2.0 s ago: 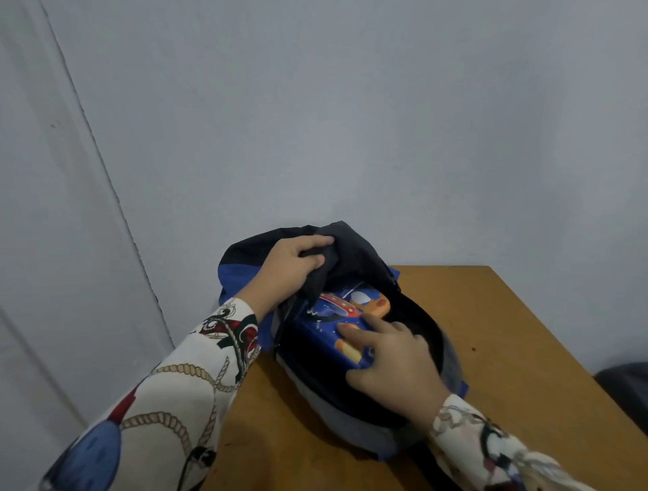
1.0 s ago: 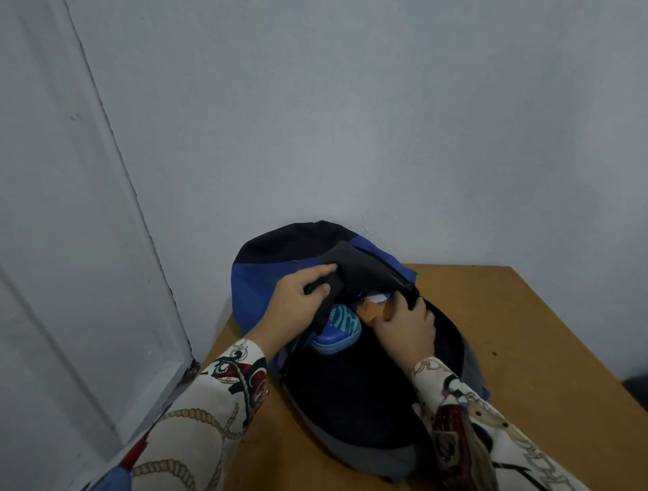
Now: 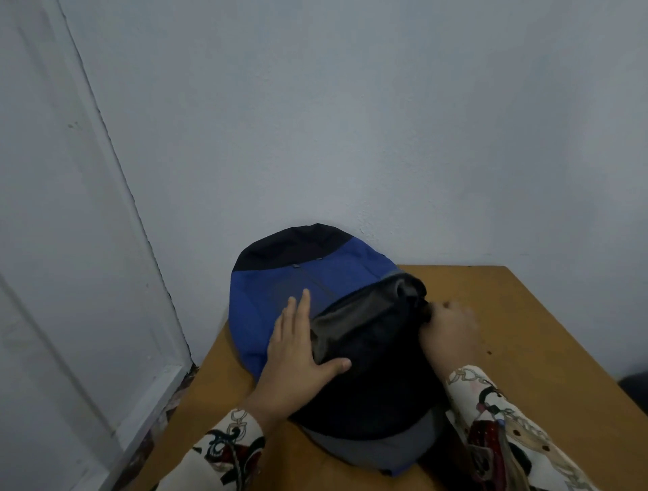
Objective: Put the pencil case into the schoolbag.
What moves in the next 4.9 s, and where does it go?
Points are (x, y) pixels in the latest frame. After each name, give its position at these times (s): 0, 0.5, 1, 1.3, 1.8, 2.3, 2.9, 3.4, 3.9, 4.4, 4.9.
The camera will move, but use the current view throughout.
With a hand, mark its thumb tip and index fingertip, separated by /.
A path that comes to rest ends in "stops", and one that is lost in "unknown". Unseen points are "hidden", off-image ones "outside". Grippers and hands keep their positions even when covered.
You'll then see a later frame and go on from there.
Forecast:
blue, grey and black backpack: (339, 339) (351, 337) (357, 333) (358, 332) (355, 332) (355, 331) (353, 333) (355, 331) (355, 333) (365, 328) (378, 329)
left hand: (354, 360)/(309, 289) (339, 359)/(336, 306) (323, 368)/(341, 348) (348, 319)/(365, 305) (378, 345)/(386, 304) (379, 344)/(385, 302) (379, 344)/(385, 303) (398, 342)/(392, 327) (418, 445)/(399, 454) (355, 399)/(342, 409) (335, 402)/(324, 413)
right hand: (438, 323)/(431, 324) (461, 352)/(458, 352) (483, 358)/(471, 359) (462, 329)/(461, 314) (468, 343)/(468, 343) (477, 404)/(476, 405) (421, 426)/(424, 437) (439, 386)/(441, 415) (437, 392)/(448, 412) (489, 367)/(502, 386) (359, 408)/(367, 405)

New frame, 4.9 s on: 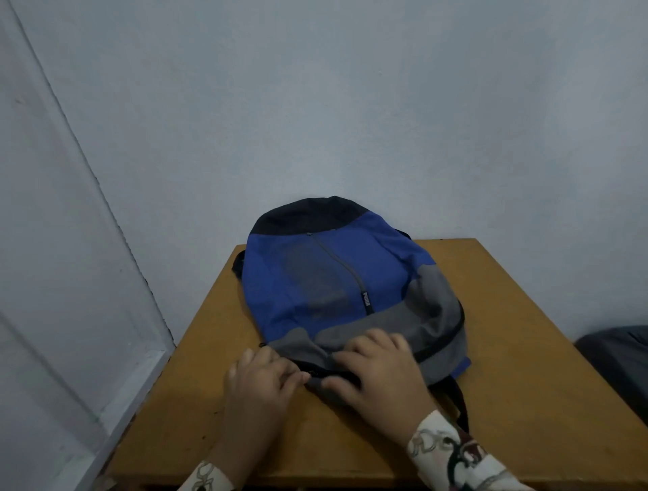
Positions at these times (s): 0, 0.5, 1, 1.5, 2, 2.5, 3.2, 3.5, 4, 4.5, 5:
blue, grey and black backpack: (348, 299) (354, 299) (367, 298) (369, 294) (356, 307) (350, 323) (349, 327) (349, 280) (351, 230) (353, 224) (356, 184)
left hand: (308, 367)/(299, 380) (282, 345)/(280, 348) (267, 291)/(286, 273) (328, 344)/(325, 342) (298, 292)/(285, 280) (292, 268)/(286, 269) (302, 307)/(300, 304) (296, 266)/(292, 239) (293, 268)/(291, 236) (304, 259)/(297, 231) (317, 210)/(313, 191)
right hand: (330, 372)/(339, 369) (362, 380)/(366, 384) (413, 375)/(414, 376) (374, 352)/(376, 383) (404, 339)/(392, 343) (427, 288)/(424, 302) (380, 307)/(379, 305) (384, 266)/(387, 236) (387, 262)/(389, 229) (389, 261)/(388, 226) (380, 204)/(379, 184)

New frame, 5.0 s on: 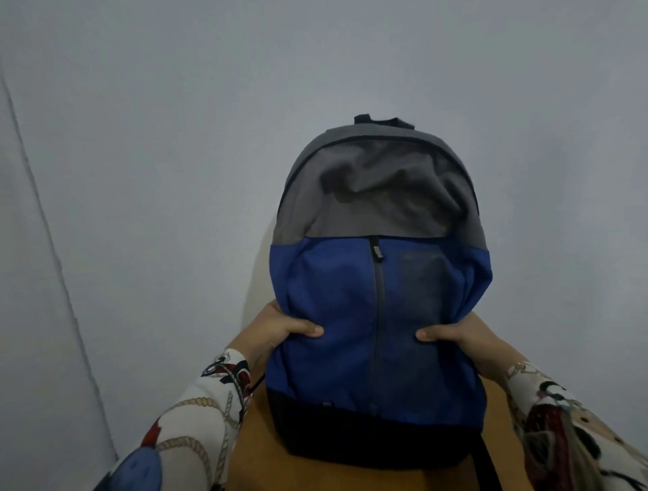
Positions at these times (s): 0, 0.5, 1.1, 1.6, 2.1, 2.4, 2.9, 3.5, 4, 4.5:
left hand: (325, 337)/(321, 302) (310, 306)/(307, 288) (292, 323)/(279, 302) (325, 437)/(279, 353) (330, 402)/(270, 356) (326, 395)/(268, 355) (252, 397)/(257, 379) (264, 436)/(280, 433) outside/(296, 461) outside/(359, 486)
right hand: (417, 337)/(412, 302) (425, 338)/(426, 308) (436, 384)/(442, 330) (422, 432)/(442, 361) (424, 407)/(444, 369) (426, 399)/(449, 368) (453, 391)/(466, 366) (464, 445)/(480, 412) outside outside

